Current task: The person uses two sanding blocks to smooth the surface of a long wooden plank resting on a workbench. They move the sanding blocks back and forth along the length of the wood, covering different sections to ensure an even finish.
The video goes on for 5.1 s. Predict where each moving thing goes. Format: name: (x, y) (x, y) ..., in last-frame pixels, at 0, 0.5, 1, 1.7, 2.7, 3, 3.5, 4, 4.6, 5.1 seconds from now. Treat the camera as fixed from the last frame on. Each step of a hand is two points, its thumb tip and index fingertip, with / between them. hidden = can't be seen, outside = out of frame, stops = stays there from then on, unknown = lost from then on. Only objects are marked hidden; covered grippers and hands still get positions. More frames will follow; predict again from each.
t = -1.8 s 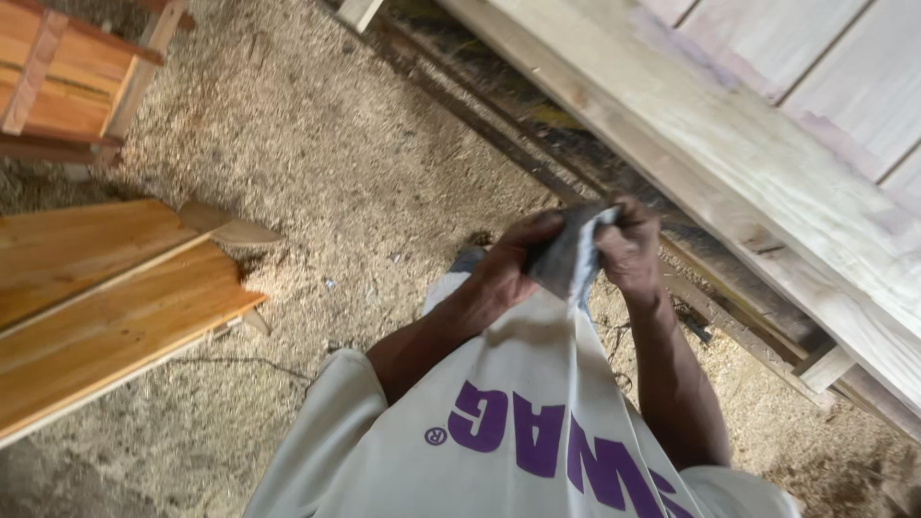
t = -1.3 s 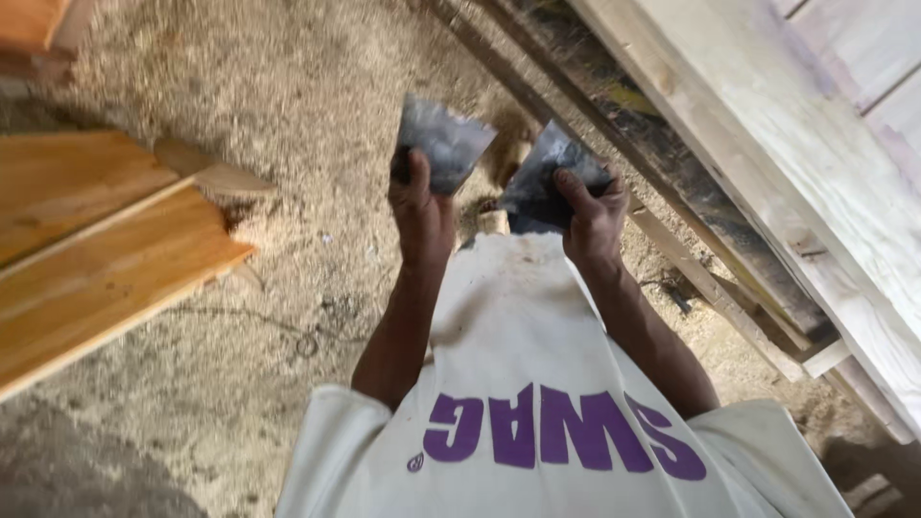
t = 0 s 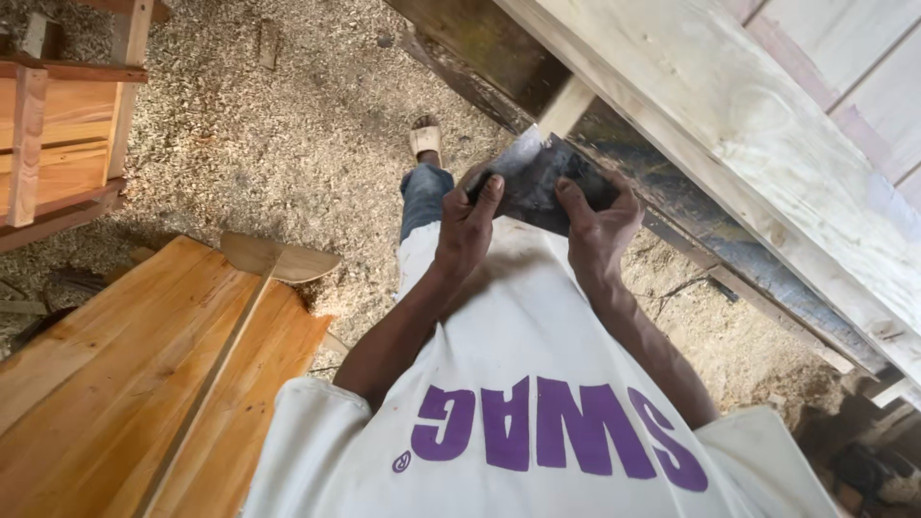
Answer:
light gray metal scraper blade: (509, 167) (514, 144) (638, 209) (607, 239) (580, 256) (562, 210) (557, 91) (500, 66) (514, 72) (515, 86)
dark metal scraper blade: (555, 186) (552, 159) (660, 241) (649, 254) (602, 293) (583, 241) (647, 177) (648, 148) (648, 142) (648, 137)
left hand: (502, 183)/(512, 175) (485, 104)/(489, 144) (556, 201)/(571, 208) (587, 179)/(581, 159) (566, 212)/(569, 215) (600, 176)/(584, 220) (558, 86)/(562, 84) (500, 62)/(494, 56) (511, 67)/(501, 69) (518, 81)/(507, 83)
right hand: (562, 184)/(575, 180) (564, 153)/(579, 157) (673, 246)/(681, 248) (661, 254)/(662, 260) (615, 292)/(621, 301) (593, 238)/(595, 242) (664, 193)/(666, 201) (665, 159)/(653, 165) (663, 143)/(651, 140) (664, 152)/(664, 146)

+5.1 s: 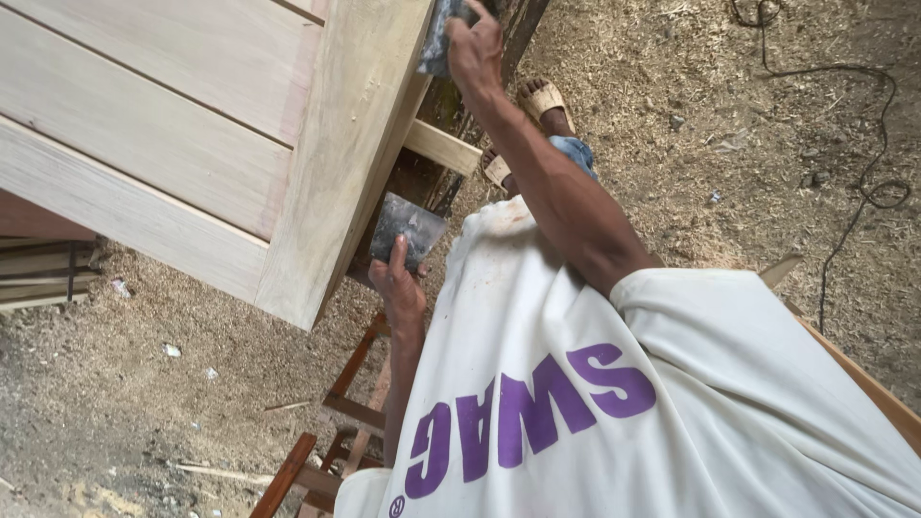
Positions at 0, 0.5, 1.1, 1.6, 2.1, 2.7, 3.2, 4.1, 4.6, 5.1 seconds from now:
light gray metal scraper blade: (406, 233) (416, 204) (487, 167) (435, 117) (480, 95) (440, 84) (431, 94) (401, 120) (416, 106) (321, 198)
dark metal scraper blade: (442, 39) (444, 20) (516, 117) (537, 36) (522, 72) (516, 66) (521, 93) (521, 57) (462, 87) outside
left hand: (400, 236)/(406, 238) (408, 210)/(405, 197) (473, 159)/(474, 150) (425, 126)/(428, 119) (460, 110)/(469, 105) (427, 109)/(445, 119) (408, 138)/(425, 128) (402, 146)/(395, 133) (416, 137)/(405, 123) (310, 213)/(309, 208)
right hand: (453, 11)/(448, 10) outside (513, 119)/(504, 116) (539, 37)/(548, 25) (519, 64)/(525, 56) (510, 62)/(522, 56) (523, 78)/(530, 72) (515, 28)/(514, 16) (468, 64)/(471, 49) outside

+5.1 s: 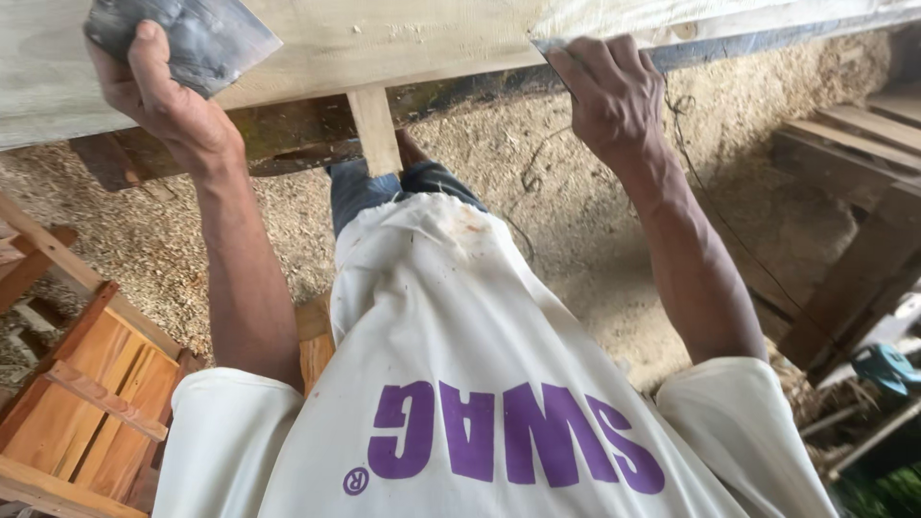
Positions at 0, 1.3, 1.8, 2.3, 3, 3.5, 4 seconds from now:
light gray metal scraper blade: (194, 36) (215, 44) (213, 51) (204, 47) (220, 40) (229, 38) (227, 53)
dark metal scraper blade: (554, 52) (559, 1) (562, 26) (527, 31) hidden hidden outside
left hand: (156, 39)/(148, 18) (156, 38)/(153, 22) (160, 44)/(158, 27) (164, 38)/(161, 26) (185, 39)/(195, 38) (184, 15)/(201, 55) (178, 27)/(177, 38)
right hand: (582, 57)/(559, 53) outside outside (546, 16)/(518, 15) outside outside outside

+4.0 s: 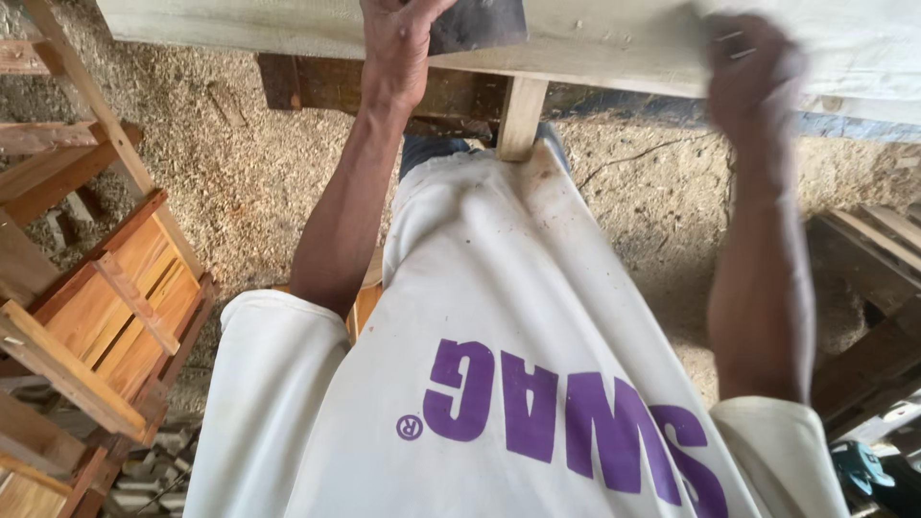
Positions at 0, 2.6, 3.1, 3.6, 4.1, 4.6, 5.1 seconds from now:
light gray metal scraper blade: (475, 22) hidden hidden hidden outside outside (481, 23)
dark metal scraper blade: (701, 26) (726, 81) (712, 96) hidden hidden hidden hidden
right hand: (725, 31)/(707, 36) (750, 88)/(717, 78) (726, 97)/(703, 79) (751, 54)/(737, 63) (737, 67)/(721, 49) (607, 68)/(592, 64) (598, 144)/(611, 123)

